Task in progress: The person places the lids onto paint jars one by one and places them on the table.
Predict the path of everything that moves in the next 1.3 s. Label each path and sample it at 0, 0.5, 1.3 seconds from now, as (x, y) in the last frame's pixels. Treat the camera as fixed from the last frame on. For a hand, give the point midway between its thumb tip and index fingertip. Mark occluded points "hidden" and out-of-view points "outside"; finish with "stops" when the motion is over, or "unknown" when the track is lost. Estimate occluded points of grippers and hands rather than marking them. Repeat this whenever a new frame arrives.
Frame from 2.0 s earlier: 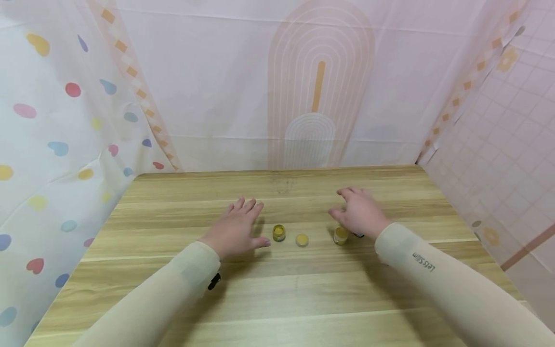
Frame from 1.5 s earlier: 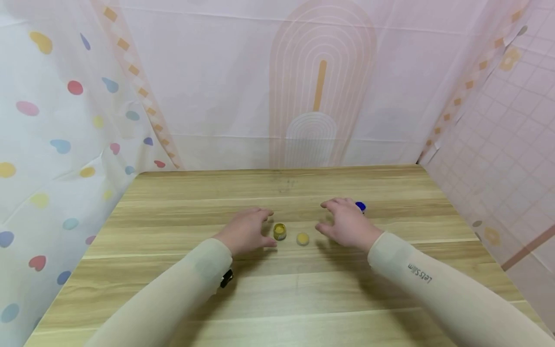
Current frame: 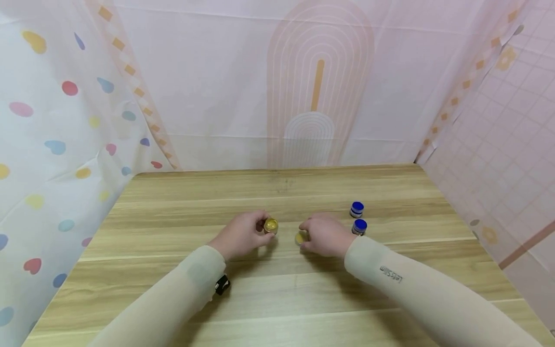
small yellow paint jar: (271, 227) (274, 228) (284, 233)
yellow jar lid: (300, 238) (301, 239) (289, 227)
left hand: (261, 231) (265, 234) (274, 236)
right hand: (287, 237) (288, 242) (276, 228)

